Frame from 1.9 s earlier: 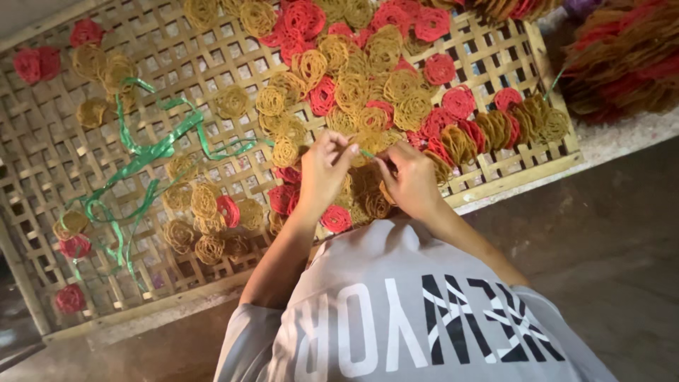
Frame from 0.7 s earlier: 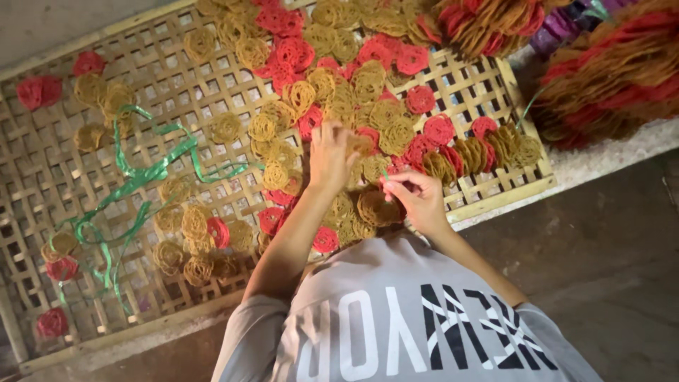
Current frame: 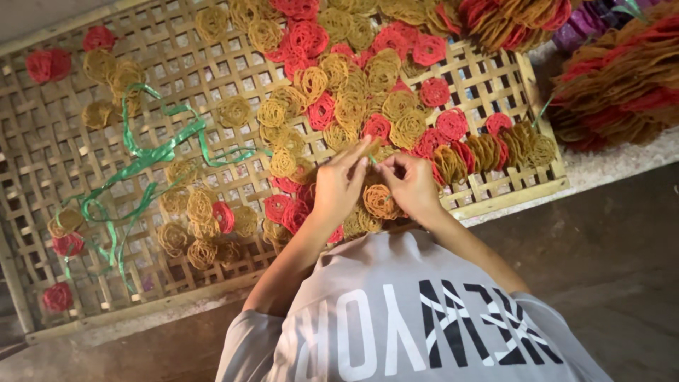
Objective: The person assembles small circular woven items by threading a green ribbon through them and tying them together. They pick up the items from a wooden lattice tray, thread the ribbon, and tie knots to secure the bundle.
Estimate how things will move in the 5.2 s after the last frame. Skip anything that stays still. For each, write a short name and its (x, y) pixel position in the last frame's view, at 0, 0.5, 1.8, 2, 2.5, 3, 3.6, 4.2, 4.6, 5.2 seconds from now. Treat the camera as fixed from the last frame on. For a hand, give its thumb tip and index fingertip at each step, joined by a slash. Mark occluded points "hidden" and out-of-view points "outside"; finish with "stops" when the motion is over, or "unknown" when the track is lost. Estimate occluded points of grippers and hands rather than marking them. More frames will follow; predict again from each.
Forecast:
yellow woven disc: (373, 161) (379, 194) (379, 201) (377, 200) hidden hidden hidden hidden hidden hidden
red woven disc: (376, 128) (376, 128) (354, 152) (370, 161) (380, 205) (386, 204) (377, 200) (375, 200) hidden hidden
red woven disc: hidden hidden hidden hidden hidden (331, 109) (340, 136) (372, 157) (376, 197) (386, 203)
left hand: (366, 161)/(369, 136) (367, 173)/(383, 160) (347, 156)/(342, 153) (357, 169)/(366, 165) (382, 182)/(387, 163) (315, 116)/(326, 99) (327, 133)/(326, 131) (361, 166)/(366, 166) (364, 183)/(370, 182) (328, 114)/(335, 98)
right hand: (379, 166)/(379, 169) (413, 167)/(405, 153) (367, 168)/(369, 169) (372, 166)/(372, 168) (391, 183)/(384, 183) (395, 183)/(389, 185) (374, 168)/(375, 171) (375, 162)/(373, 172) (403, 172)/(397, 155) (388, 182)/(380, 181)

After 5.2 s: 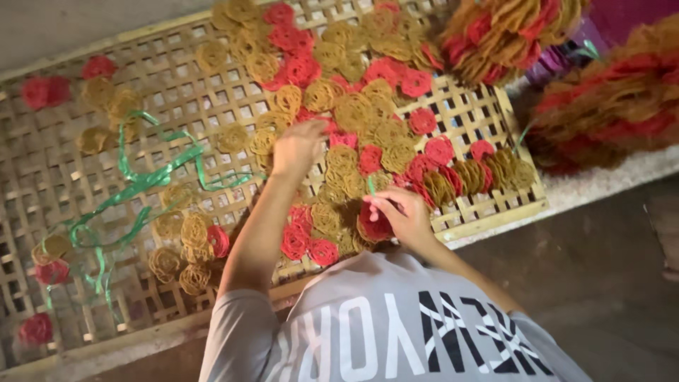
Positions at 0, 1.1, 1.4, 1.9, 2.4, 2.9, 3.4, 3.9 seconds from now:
threaded bundle of red and yellow discs: (440, 185) (448, 179) (441, 182) (444, 162) (434, 172) (445, 178) (476, 170) (475, 173)
red woven disc: (324, 127) (371, 207) (374, 207) (375, 170) (360, 179) (366, 180) (439, 163) hidden
left hand: (317, 137)/(325, 122) (340, 199)/(346, 193) (336, 191)/(318, 172) (300, 176)/(280, 171) (295, 175)/(292, 162) (334, 180)/(336, 175) (408, 146)/(422, 146) (471, 151)/(482, 145)
right hand: (376, 201)/(369, 200) (398, 190)/(398, 180) (522, 133)/(525, 139) (556, 153)/(546, 152) (548, 154)/(537, 153) (566, 165)/(552, 166) (566, 144)/(565, 142) (511, 135)/(517, 126)

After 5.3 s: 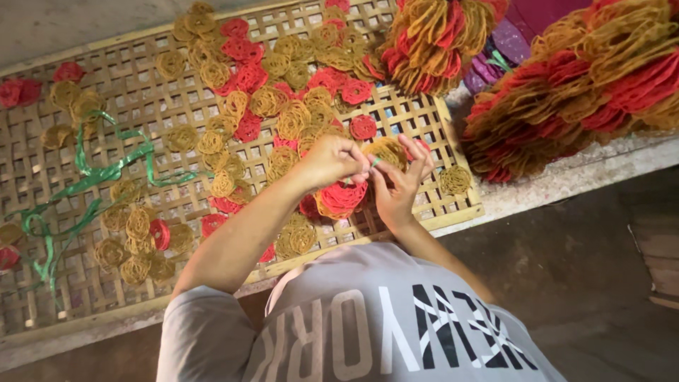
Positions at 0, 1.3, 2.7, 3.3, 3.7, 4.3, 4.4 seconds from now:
threaded bundle of red and yellow discs: (366, 180) (363, 177) (361, 187) (351, 199) (349, 191) (358, 195) (353, 190)
left hand: (365, 165)/(363, 165) (325, 132)/(333, 134) (364, 171)/(377, 157) (355, 173)/(365, 169) (303, 169)/(302, 154) (322, 162)/(360, 171) (316, 159)/(361, 175)
right hand: (371, 169)/(373, 159) (410, 182)/(406, 188) (387, 161)/(389, 163) (360, 186)/(362, 181) (398, 205)/(398, 202) (371, 199)/(370, 192) (371, 202)/(376, 196)

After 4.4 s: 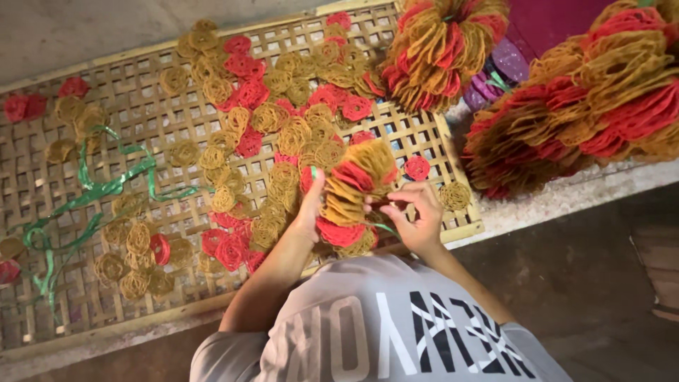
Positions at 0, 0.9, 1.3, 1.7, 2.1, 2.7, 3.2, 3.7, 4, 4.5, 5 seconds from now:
threaded bundle of red and yellow discs: (356, 197) (373, 191) (374, 192) (386, 188) (490, 49) (455, 7) (446, 36) stops
red woven disc: (7, 271) (7, 271) (7, 271) (7, 271) (7, 271) (7, 271) (7, 271) (7, 271) (7, 271) (4, 297) hidden
yellow woven disc: (10, 247) (10, 247) (10, 247) (10, 247) (10, 247) (10, 247) (10, 247) (10, 247) (10, 247) (11, 280) (25, 263)
heap of loose red and yellow discs: (284, 136) (284, 136) (284, 136) (284, 136) (284, 136) (284, 136) (284, 136) (271, 160) (264, 169) (282, 163) (303, 148)
left hand: (321, 167)/(366, 183) (312, 177)/(358, 176) (318, 178)/(357, 178) (365, 181)/(355, 140) (346, 185)/(337, 143) (286, 197)/(292, 181) (293, 214)/(267, 188) (251, 227)/(213, 210) (137, 280)/(91, 280) (31, 269)/outside (85, 270)/(62, 260)
right hand: (379, 209)/(383, 203) (419, 196)/(422, 163) (424, 186)/(433, 164) (429, 197)/(383, 176) (547, 42)/(510, 32) (417, 9)/outside (411, 158)/(429, 131) (345, 186)/(366, 158) (244, 310)/(217, 286) (187, 337)/(145, 324) (203, 216)/(190, 192)

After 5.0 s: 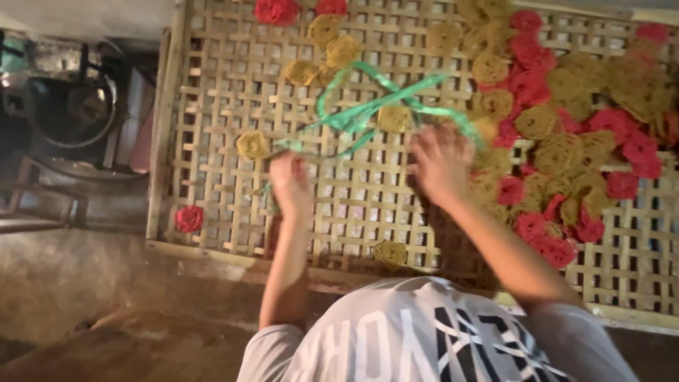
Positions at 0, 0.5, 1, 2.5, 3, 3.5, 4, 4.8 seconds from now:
red woven disc: (189, 219) (204, 192) (217, 172) (321, 151) (330, 114) stops
yellow woven disc: (253, 145) (253, 145) (253, 145) (289, 114) hidden hidden hidden hidden
heap of loose red and yellow discs: (546, 143) (553, 145) (553, 145) (527, 161) (528, 166) (535, 154) (523, 151) (499, 161)
left hand: (293, 165)/(283, 148) (214, 170)/(180, 165) (218, 166)/(206, 164) (309, 124)/(298, 101) (461, 38)/(465, 1) (466, 17)/outside (517, 57)/(517, 24) (527, 17)/outside
right hand: (408, 165)/(411, 137) (422, 250)/(407, 239) (346, 93)/(339, 48) (443, 54)/(460, 21) outside outside (588, 58)/(613, 39) (599, 114)/(613, 104)

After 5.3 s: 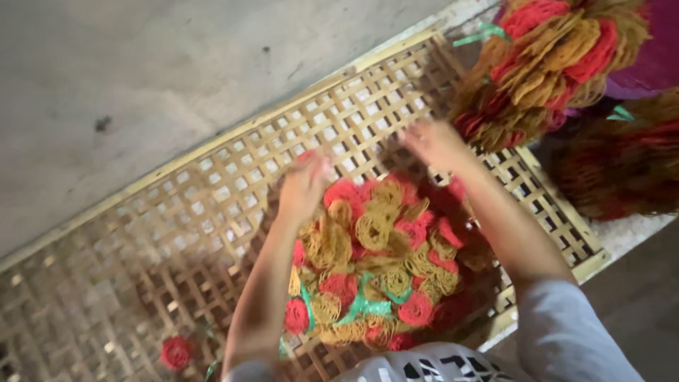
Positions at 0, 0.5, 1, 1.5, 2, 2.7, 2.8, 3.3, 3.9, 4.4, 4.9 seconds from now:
green plastic ribbon: (366, 306) (366, 306) (373, 262) hidden hidden (228, 253) (237, 251) (260, 282) (280, 305) (343, 305) (438, 267)
green plastic ribbon: (308, 308) (308, 308) (281, 264) (244, 297) (23, 307) (170, 309) stops
heap of loose red and yellow discs: (377, 260) (358, 249) (361, 258) stops
left hand: (324, 167)/(324, 155) (305, 202)/(307, 178) (334, 288)/(330, 271) (212, 312)/(201, 299) outside (240, 329)/(229, 311) (242, 334)/(239, 322) (280, 305)/(291, 286) (173, 291)/(188, 271) (280, 261)/(298, 235) (429, 228)/(423, 225)
right hand: (398, 136)/(404, 132) (378, 194)/(366, 177) (379, 235)/(377, 250) unknown

